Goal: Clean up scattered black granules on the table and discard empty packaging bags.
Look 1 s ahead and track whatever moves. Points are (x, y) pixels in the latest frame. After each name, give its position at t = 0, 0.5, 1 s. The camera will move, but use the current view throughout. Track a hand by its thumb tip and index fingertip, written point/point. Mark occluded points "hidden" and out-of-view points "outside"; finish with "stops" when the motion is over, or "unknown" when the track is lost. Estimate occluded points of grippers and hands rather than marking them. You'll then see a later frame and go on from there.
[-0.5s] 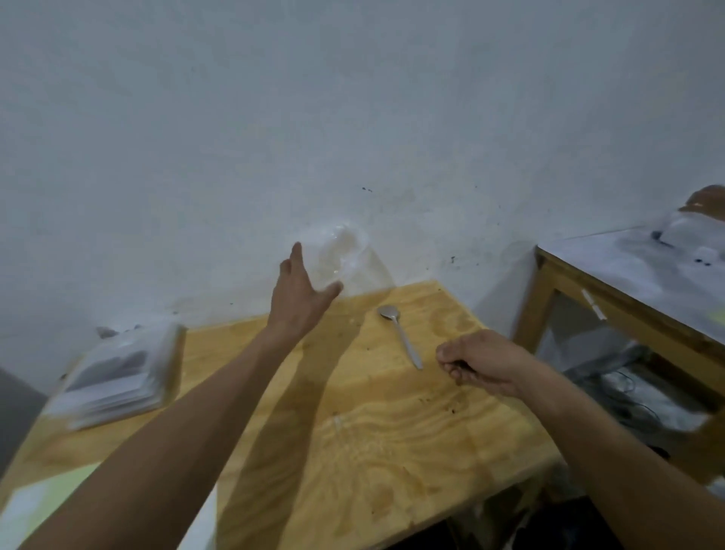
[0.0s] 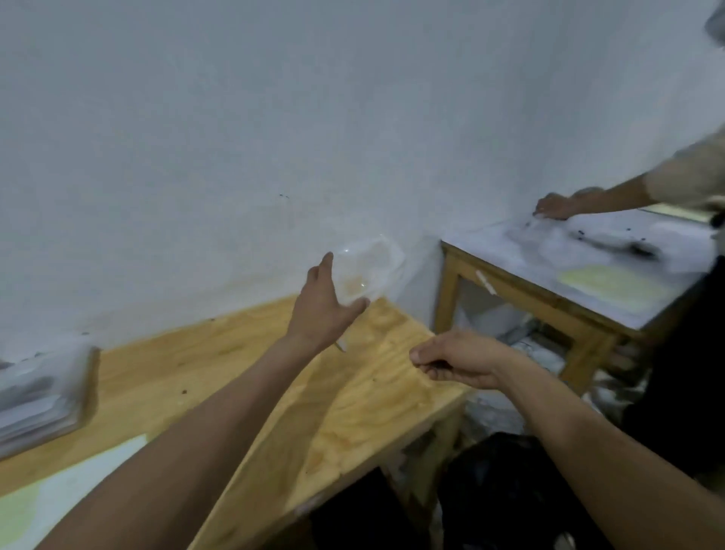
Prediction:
clear plastic bag: (365, 268) (576, 411) (537, 502)
left hand: (368, 297)/(328, 251) (575, 442)/(539, 379) (538, 506)/(512, 437)
right hand: (412, 360)/(411, 362) (576, 497)/(602, 500) (550, 534)/(552, 535)

